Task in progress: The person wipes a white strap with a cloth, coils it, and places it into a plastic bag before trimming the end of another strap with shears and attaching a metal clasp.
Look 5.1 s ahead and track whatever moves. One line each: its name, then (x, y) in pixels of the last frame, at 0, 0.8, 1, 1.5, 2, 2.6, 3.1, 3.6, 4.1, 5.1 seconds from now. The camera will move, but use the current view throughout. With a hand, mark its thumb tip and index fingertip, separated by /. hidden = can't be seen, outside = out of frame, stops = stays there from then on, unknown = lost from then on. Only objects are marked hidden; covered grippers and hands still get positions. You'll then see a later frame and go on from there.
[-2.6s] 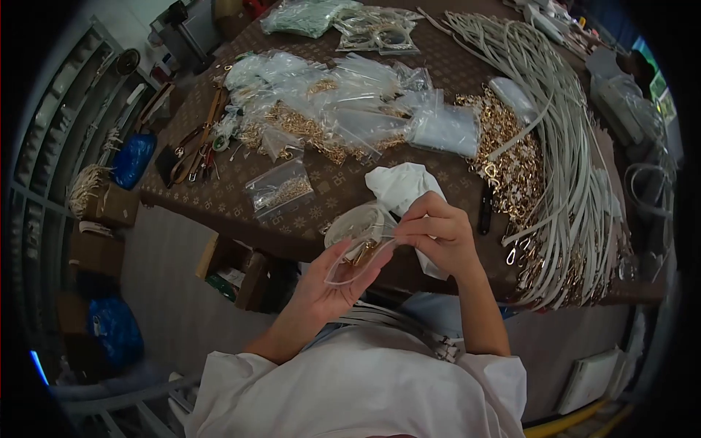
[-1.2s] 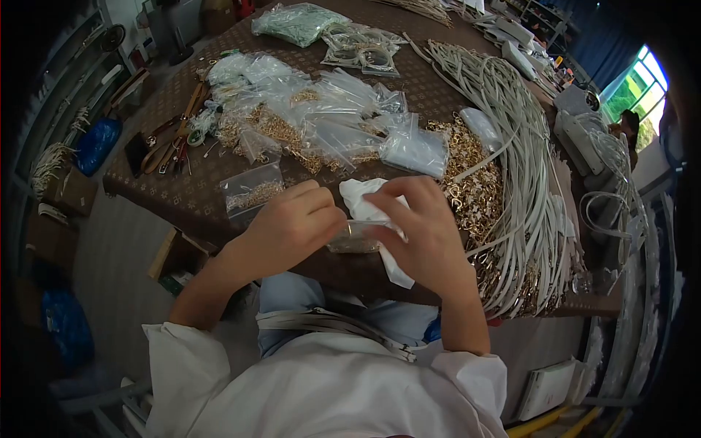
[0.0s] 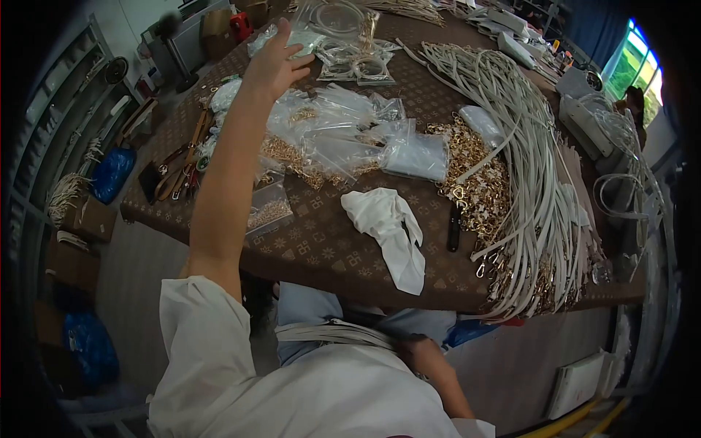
white strap with gold clasps: hidden (389, 335) (412, 329) (398, 310) (381, 315) (379, 320) (376, 268) (358, 247) (374, 264) (373, 267)
black thread snips: (455, 227) (455, 227) (455, 227) (455, 227) (455, 227) (455, 227) (455, 227) (459, 223) (459, 237) (389, 286)
left hand: (293, 29)/(290, 39) (393, 325)/(396, 324) (377, 326)/(379, 336) (359, 311)/(354, 325) (345, 316)/(345, 325) (339, 318)/(341, 323) (356, 263)/(349, 248) (348, 254)/(365, 261) (364, 285)/(380, 278) unknown
right hand: (404, 351)/(403, 345) (402, 351)/(406, 351) (448, 323)/(451, 329) (440, 303)/(443, 307) (420, 313)/(422, 316) (425, 314)/(427, 317) (379, 288)/(371, 287) (452, 221)/(463, 215) (445, 244)/(443, 238) (389, 294)/(386, 272)

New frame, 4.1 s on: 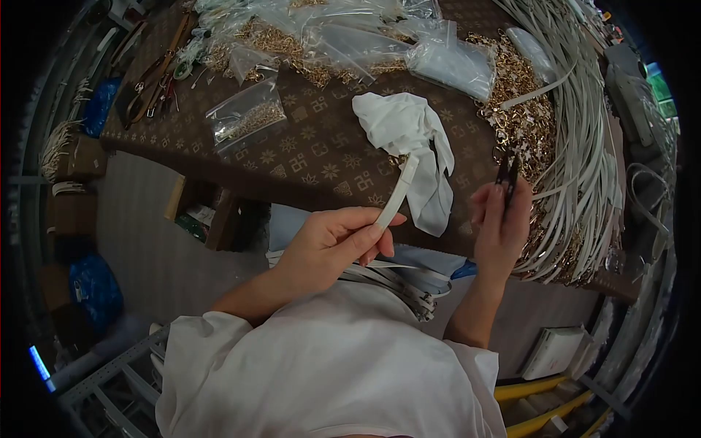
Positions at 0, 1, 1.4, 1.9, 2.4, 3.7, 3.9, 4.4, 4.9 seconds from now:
white strap with gold clasps: (394, 200) (392, 205) (391, 206) (355, 205) (374, 234) (375, 227) (375, 216) (381, 219) (371, 221)
black thread snips: (506, 182) (411, 234) (425, 215) (501, 174) (501, 174) (501, 174) (501, 174) (505, 169) (402, 241)
right hand: (490, 188)/(487, 178) (409, 244)/(411, 216) (427, 226)/(438, 198) (373, 258)/(371, 246) (423, 251)/(429, 246) (412, 249)/(415, 247) (403, 250)/(406, 247) (495, 169)/(508, 165) (395, 258)/(414, 216)

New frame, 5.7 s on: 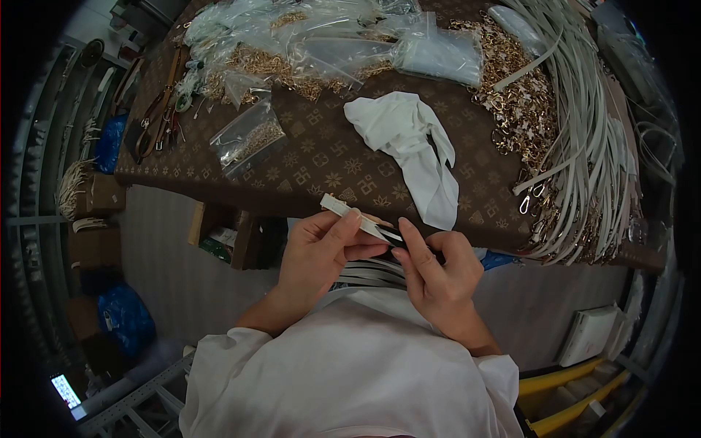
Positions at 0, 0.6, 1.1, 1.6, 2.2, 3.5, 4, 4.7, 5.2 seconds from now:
white strap with gold clasps: (369, 226) (384, 229) (375, 218) (384, 217) (391, 216) (369, 212) (370, 233) (373, 245) (376, 248)
black thread snips: (400, 240) (442, 236) (414, 258) (409, 253) (409, 237) (501, 134) stops
left hand: (347, 212)/(371, 220) (351, 209)/(377, 216) (383, 239)/(398, 232) (381, 235)/(397, 226) (381, 245)/(392, 237) (375, 221)/(382, 226) (343, 232)/(352, 212) (349, 250)/(356, 230) (324, 231)/(337, 204)
right hand: (398, 254)/(403, 222) (412, 243)/(428, 211) (390, 262)/(388, 265) (395, 256)/(393, 239) (408, 253)/(413, 224) (408, 235)/(410, 214) (422, 249)/(424, 248) (428, 248)/(429, 261) (434, 253)/(438, 260)

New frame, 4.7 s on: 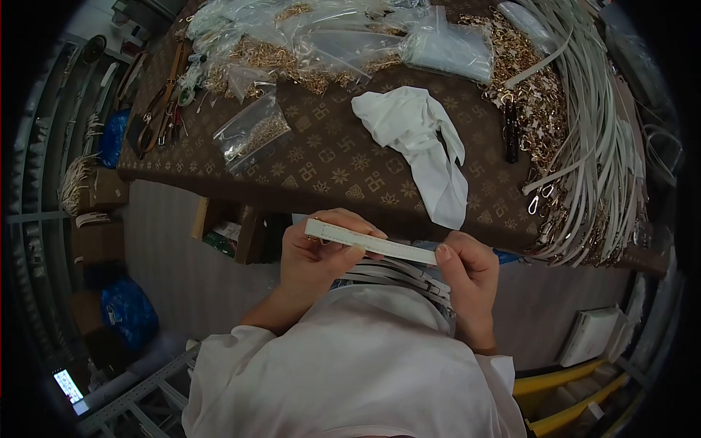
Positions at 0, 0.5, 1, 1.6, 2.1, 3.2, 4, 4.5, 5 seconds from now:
white strap with gold clasps: (381, 245) (384, 248) (414, 263) (400, 257) (362, 229) (396, 235) (315, 183) (366, 250) (354, 253)
left hand: (357, 251)/(365, 230) (331, 232)/(345, 204) (351, 280)/(348, 304) (383, 266)/(394, 286) (337, 199)/(363, 161) (407, 269)/(398, 242) (239, 170)/(284, 145) (374, 301)/(361, 261) (375, 291)/(352, 258)
right hand: (437, 249)/(438, 262) (443, 254)/(447, 261) (459, 259)/(463, 240) (426, 243)/(431, 236) (390, 301)/(384, 292) (422, 277)/(417, 276) (411, 256)/(415, 254) (437, 296)/(419, 286) (433, 299)/(418, 286)

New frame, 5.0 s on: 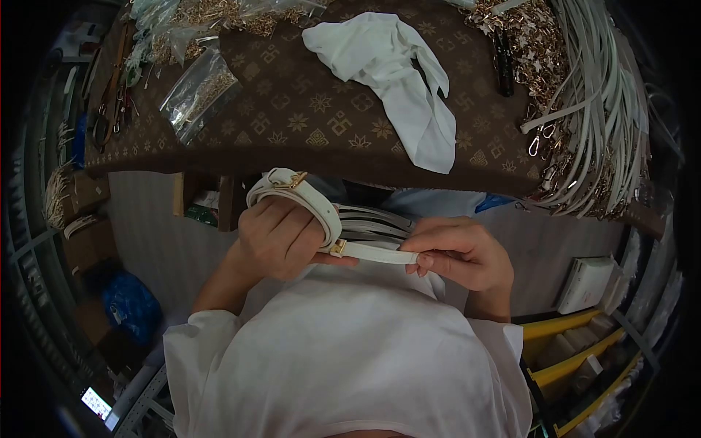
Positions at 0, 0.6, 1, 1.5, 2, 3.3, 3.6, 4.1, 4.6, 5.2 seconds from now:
white strap with gold clasps: (320, 214) (353, 242) (337, 232) (347, 216) (360, 220) (367, 163) (343, 142) (323, 156) (304, 139) (305, 128)
clear zip bag with gold chain: (200, 94) (200, 94) (200, 94) (209, 107) (170, 52) (288, 101) (305, 112) (305, 126) (293, 122) (298, 123)
left hand: (351, 256)/(317, 221) (359, 221)/(341, 264) (326, 195)/(317, 185) (216, 158)/(208, 137) (108, 42)/(107, 28) (331, 163)/(334, 153) (350, 185)/(353, 170) (287, 161)/(306, 145) (286, 134)/(305, 122) (309, 145)/(337, 127)
right hand: (422, 263)/(402, 249) (351, 259)/(359, 235) (353, 240)/(367, 232) (362, 226)/(381, 217) (378, 230)/(394, 224) (387, 156)/(368, 177) (366, 153)/(348, 175) (345, 150)/(330, 176) (371, 201)/(375, 166) (353, 149)/(347, 126)

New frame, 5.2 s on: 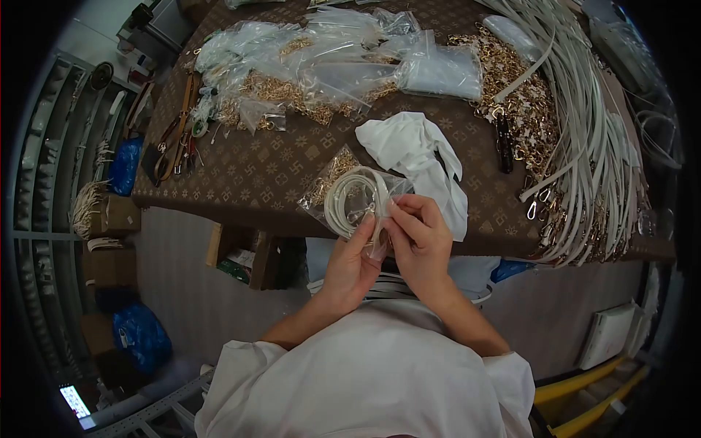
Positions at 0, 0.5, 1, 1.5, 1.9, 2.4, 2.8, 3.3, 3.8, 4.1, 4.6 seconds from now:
white strap with gold clasps: (358, 204) (350, 206) (336, 210) (333, 199) (357, 207) (363, 207) (365, 212) (372, 197) hidden hidden hidden
clear zip bag with gold chain: (350, 199) (343, 201) (337, 209) (325, 195) (353, 204) (359, 207) (365, 211) (372, 192) hidden hidden hidden
white strap with gold clasps: hidden hidden hidden hidden hidden hidden hidden hidden hidden (418, 286) (457, 264)
left hand: (360, 217)/(380, 204) (356, 221)/(376, 215) (327, 229)/(351, 220) (274, 224)/(253, 186) (346, 202)/(352, 189) (325, 208)/(330, 203) (319, 216)/(310, 193) (377, 181)/(385, 167) (364, 147)/(379, 149) (418, 276)/(426, 274) (372, 264)/(373, 276)
right hand: (392, 221)/(389, 204) (388, 237)/(385, 221) (393, 207)/(389, 191) (369, 183)/(372, 177) (379, 193)/(382, 192) (387, 194)/(383, 177) (421, 201)/(441, 192) (479, 256)/(482, 250) (446, 305)/(443, 298) (435, 308)/(435, 302) (553, 267)/(552, 275)

